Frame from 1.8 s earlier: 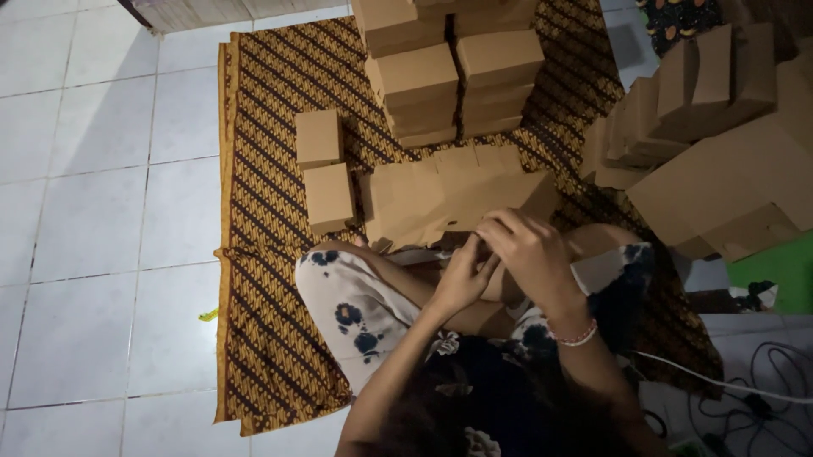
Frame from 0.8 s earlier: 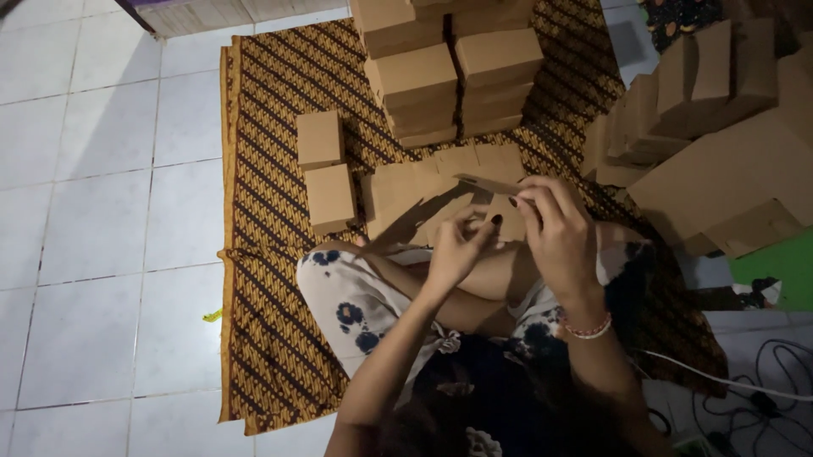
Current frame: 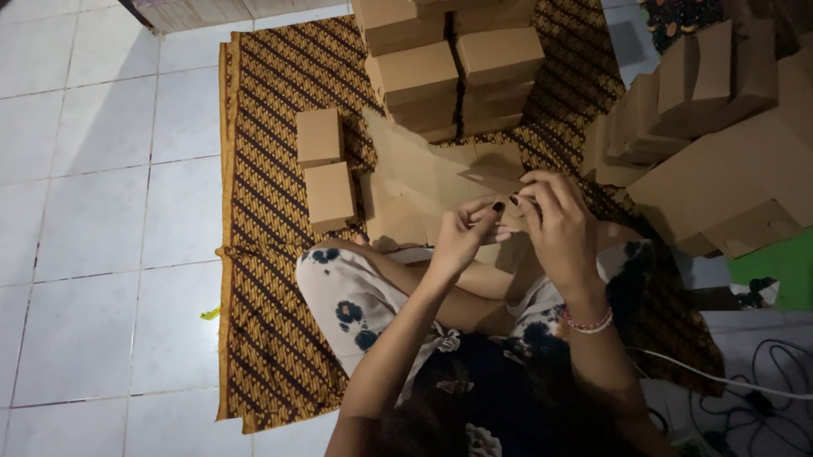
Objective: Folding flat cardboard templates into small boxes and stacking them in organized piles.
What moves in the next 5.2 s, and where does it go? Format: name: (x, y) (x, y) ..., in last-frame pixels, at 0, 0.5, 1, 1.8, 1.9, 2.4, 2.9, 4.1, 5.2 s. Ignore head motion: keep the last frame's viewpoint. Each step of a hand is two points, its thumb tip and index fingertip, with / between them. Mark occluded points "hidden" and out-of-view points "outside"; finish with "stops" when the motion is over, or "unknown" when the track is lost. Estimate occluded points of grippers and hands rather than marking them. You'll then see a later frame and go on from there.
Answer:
brown cardboard box template: (467, 193) (467, 193) (467, 193) (467, 193) (467, 194) (465, 190) (463, 203) (471, 212) (465, 228)
left hand: (499, 209)/(495, 202) (500, 209)/(500, 202) (498, 211)/(501, 202) (482, 209)/(491, 212) (475, 203)/(486, 207) (483, 201)/(485, 211) (501, 212)/(503, 219) (513, 237)/(509, 227) (442, 200)/(444, 209)
right hand: (512, 191)/(524, 197) (513, 190)/(526, 200) (505, 200)/(520, 206) (504, 218)/(511, 212) (506, 216)/(512, 210) (503, 225)/(506, 214) (499, 224)/(493, 196) (503, 219)/(500, 212) (503, 242)/(489, 229)

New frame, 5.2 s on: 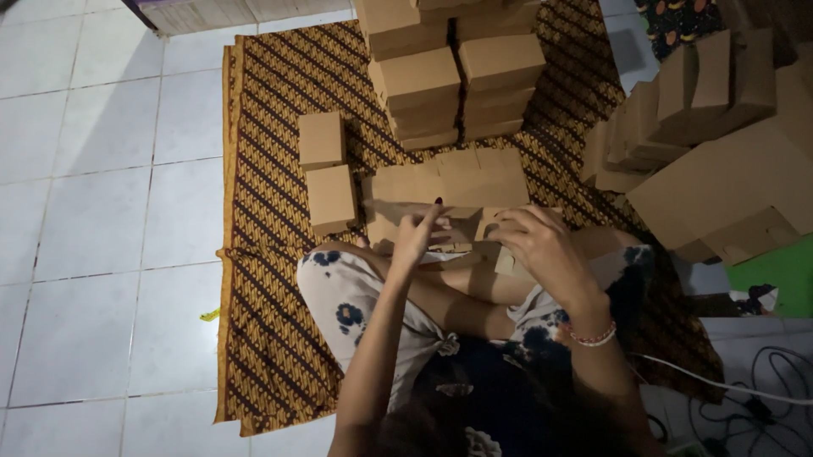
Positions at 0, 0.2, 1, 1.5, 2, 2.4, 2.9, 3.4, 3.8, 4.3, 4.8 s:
brown cardboard box template: (467, 231) (468, 231) (471, 228) (472, 219) (484, 219) (484, 216) (474, 229) stops
left hand: (445, 203)/(446, 212) (448, 211)/(443, 212) (456, 221)/(452, 214) (457, 209)/(449, 203) (474, 216)/(466, 203) (476, 224)/(468, 221) (480, 248)/(478, 228) (496, 221)/(478, 227) (492, 223)/(474, 226) stops
right hand: (505, 246)/(492, 233) (507, 243)/(493, 232) (488, 261)/(500, 233) (510, 227)/(515, 220) (516, 217)/(520, 216) (512, 214)/(515, 216) stops

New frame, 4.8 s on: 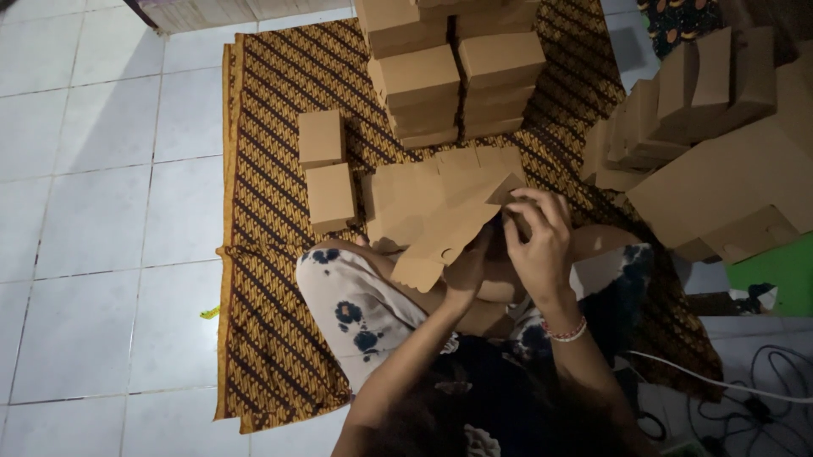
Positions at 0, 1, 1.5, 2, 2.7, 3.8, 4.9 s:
brown cardboard box template: (470, 225) (472, 225) (467, 231) (458, 230) (450, 217) (460, 228) (450, 256)
left hand: (497, 219)/(470, 224) (492, 224)/(470, 231) (472, 239)/(469, 224) (487, 215)/(468, 216) (427, 208)/(420, 199) (396, 225)/(414, 218) (442, 235)/(436, 216)
right hand: (508, 213)/(508, 212) (506, 210)/(509, 215) (507, 215)/(511, 219) (486, 223)/(492, 220) (519, 218)/(515, 187) (535, 207)/(546, 214) (558, 231)/(548, 225)

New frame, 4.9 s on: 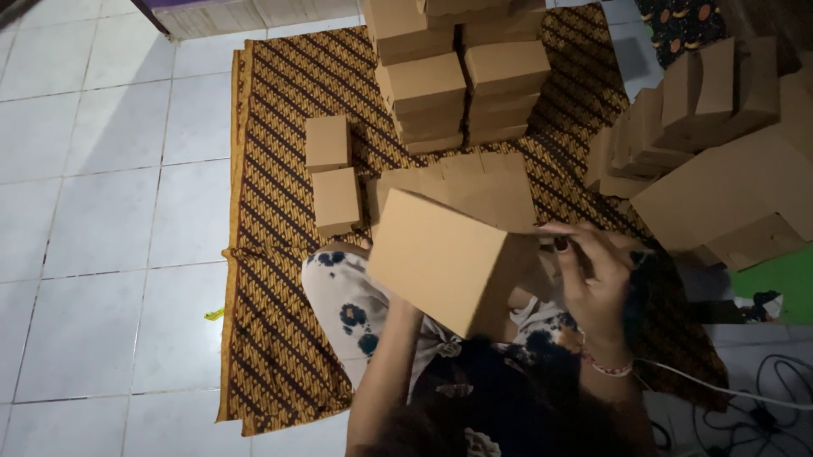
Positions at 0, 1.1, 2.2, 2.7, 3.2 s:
brown cardboard box template: (451, 260) (489, 231) (480, 225) stops
left hand: (444, 240)/(438, 221) (478, 238)/(465, 224) (452, 219)/(440, 259) (453, 221)/(465, 236) (459, 232)/(459, 218)
right hand: (558, 236)/(548, 230) (551, 213)/(542, 194) (540, 216)/(509, 212) (535, 220)/(506, 218) (514, 224)/(508, 211)

